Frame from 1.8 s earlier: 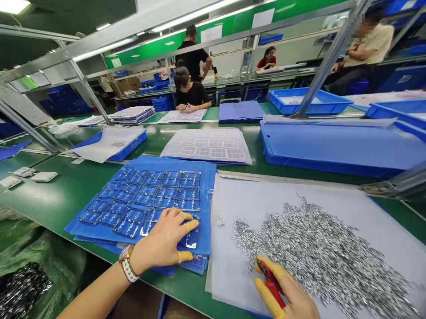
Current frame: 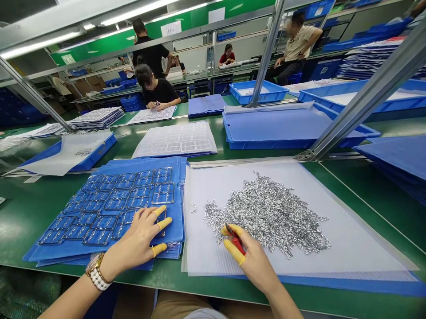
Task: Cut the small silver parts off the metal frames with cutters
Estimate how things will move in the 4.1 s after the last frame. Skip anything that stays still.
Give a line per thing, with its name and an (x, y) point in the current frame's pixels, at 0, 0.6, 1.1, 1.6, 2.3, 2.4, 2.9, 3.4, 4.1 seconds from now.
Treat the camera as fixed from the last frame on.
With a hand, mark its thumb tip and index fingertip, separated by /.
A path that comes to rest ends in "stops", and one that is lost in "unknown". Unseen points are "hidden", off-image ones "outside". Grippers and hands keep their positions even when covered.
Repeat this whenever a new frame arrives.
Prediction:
red-handled cutters: (235, 240) (235, 240) (224, 224) (211, 215) (217, 208) (215, 205) (216, 206) (214, 205) (224, 210)
silver metal frame: (154, 224) (150, 216) (207, 203) (202, 202) (203, 204) stops
left hand: (163, 241)/(172, 218) (151, 209)/(163, 187) (200, 183)/(218, 180) (197, 182)/(215, 181) (200, 184)/(216, 183) (200, 185)/(217, 184) (200, 186)/(215, 186) (200, 187)/(214, 187) (199, 187)/(219, 190)
right hand: (226, 238)/(223, 227) (229, 240)/(225, 228) (225, 222)/(220, 203) (213, 214)/(211, 200) (217, 208)/(217, 193) (218, 204)/(216, 191) (217, 204)/(216, 192) (217, 204)/(215, 193) (228, 207)/(226, 198)

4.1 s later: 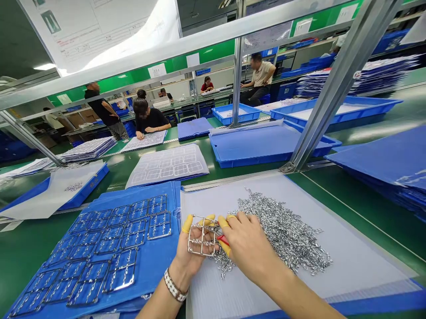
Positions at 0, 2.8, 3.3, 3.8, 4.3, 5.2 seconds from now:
red-handled cutters: (222, 238) hidden (197, 257) (212, 240) (211, 238) (218, 231)
silver metal frame: (202, 237) (202, 223) (207, 229) (201, 234) stops
left hand: (194, 215)/(214, 216) (203, 228)/(193, 206) (193, 218)/(210, 213) (189, 214)/(202, 207) (195, 219)/(202, 209) (197, 221)/(207, 214)

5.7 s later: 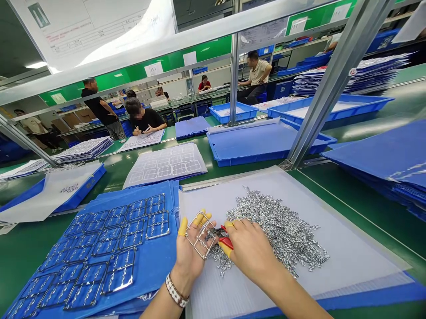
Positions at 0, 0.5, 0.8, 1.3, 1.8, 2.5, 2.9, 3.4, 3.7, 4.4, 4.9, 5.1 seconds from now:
red-handled cutters: (224, 237) (219, 236) (217, 248) (213, 248) (233, 244) (241, 253) (247, 255) (247, 259) (249, 259) (253, 260) (241, 250) (230, 234)
silver metal frame: (202, 235) (201, 234) (197, 232) (198, 232) (204, 237) (156, 259) stops
silver metal frame: (157, 225) (157, 225) (157, 225) (157, 225) (157, 225) (157, 225) (157, 225) (157, 225) (157, 225) (152, 217) (152, 215) (197, 234)
left hand: (187, 215)/(203, 211) (187, 218)/(200, 212) (184, 217)/(196, 210) (185, 217)/(198, 211) (198, 226)/(204, 214) (159, 234)/(163, 213) (162, 233)/(165, 207) (163, 235)/(165, 207) (161, 229)/(163, 207) (162, 225)/(164, 206) (153, 207)/(158, 189) (193, 224)/(194, 203)
right hand: (225, 237)/(227, 231) (222, 237)/(225, 233) (219, 246)/(219, 236) (216, 248)/(215, 238) (235, 245)/(233, 236) (237, 252)/(234, 236) (242, 255)/(237, 239) (243, 263)/(233, 237) unknown

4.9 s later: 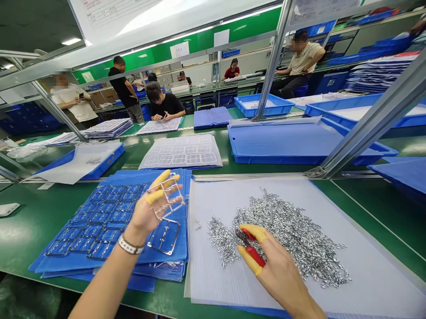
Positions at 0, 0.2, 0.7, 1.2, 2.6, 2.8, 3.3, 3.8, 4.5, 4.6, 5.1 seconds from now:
red-handled cutters: (250, 247) (241, 230) (233, 243) (221, 243) (219, 245) (219, 243) (223, 230) (222, 231) (237, 238) stops
silver metal frame: (166, 197) (208, 223) (212, 223) (211, 226) (212, 229) (214, 229) (215, 232) (217, 233) stops
left hand: (168, 190)/(173, 174) (204, 213)/(207, 193) (202, 201)/(215, 198) (204, 201)/(221, 201) (206, 204)/(220, 203) (207, 204)/(221, 203) (210, 205)/(227, 207) (211, 207)/(227, 209) (211, 207)/(230, 212) stops
right hand: (243, 244)/(240, 225) (233, 227)/(233, 216) (231, 239)/(230, 223) (221, 241)/(221, 228) (223, 242)/(222, 232) (225, 242)/(223, 232) (228, 228)/(227, 220) (231, 228)/(228, 224) (236, 236)/(239, 225) (235, 236)/(239, 226) (244, 234)/(239, 231)

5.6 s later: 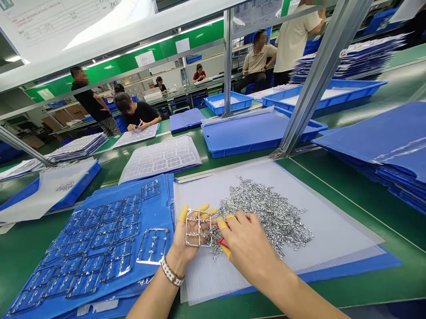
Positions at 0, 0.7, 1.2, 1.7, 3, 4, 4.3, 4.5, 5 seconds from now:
red-handled cutters: (220, 240) (221, 244) (222, 217) (194, 249) (217, 221) (222, 229) (219, 229) (217, 231) (212, 238)
silver metal frame: (199, 228) (197, 227) (211, 228) (201, 220) (203, 228) (202, 226) (200, 225) (199, 225) (197, 224)
left hand: (191, 205)/(209, 205) (187, 205)/(206, 203) (226, 241)/(204, 204) (186, 206)/(197, 198) (190, 208)/(208, 205) (186, 207)/(204, 204) (187, 209)/(203, 205) (185, 208)/(201, 204) (183, 207)/(199, 203)
right hand: (224, 235)/(220, 223) (227, 240)/(220, 229) (213, 218)/(214, 216) (205, 244)/(192, 232) (218, 220)/(219, 214) (222, 229)/(226, 224) (222, 228)/(223, 225) (223, 229)/(224, 225) (214, 237)/(216, 231)

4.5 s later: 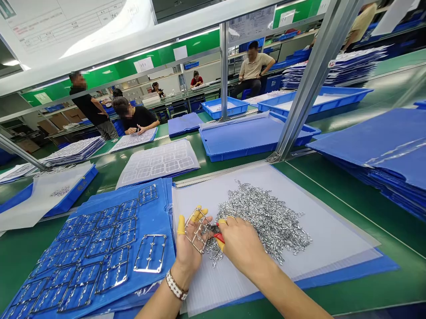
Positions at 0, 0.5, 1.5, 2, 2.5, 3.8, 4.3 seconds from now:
red-handled cutters: (216, 236) (211, 244) (234, 238) (235, 241) (235, 244) (219, 247) (223, 234)
silver metal frame: (198, 230) (196, 229) (203, 229) (155, 246) (150, 246) stops
silver metal frame: (148, 194) (148, 194) (148, 194) (148, 194) (147, 194) (209, 232) (209, 234)
left hand: (183, 213)/(200, 208) (182, 212)/(198, 208) (195, 219)/(203, 206) (167, 255)/(163, 225) (157, 199)/(153, 183) (201, 216)/(215, 213) (202, 215)/(218, 213)
right hand: (223, 234)/(223, 230) (214, 242)/(215, 236) (233, 236)/(232, 227) unknown

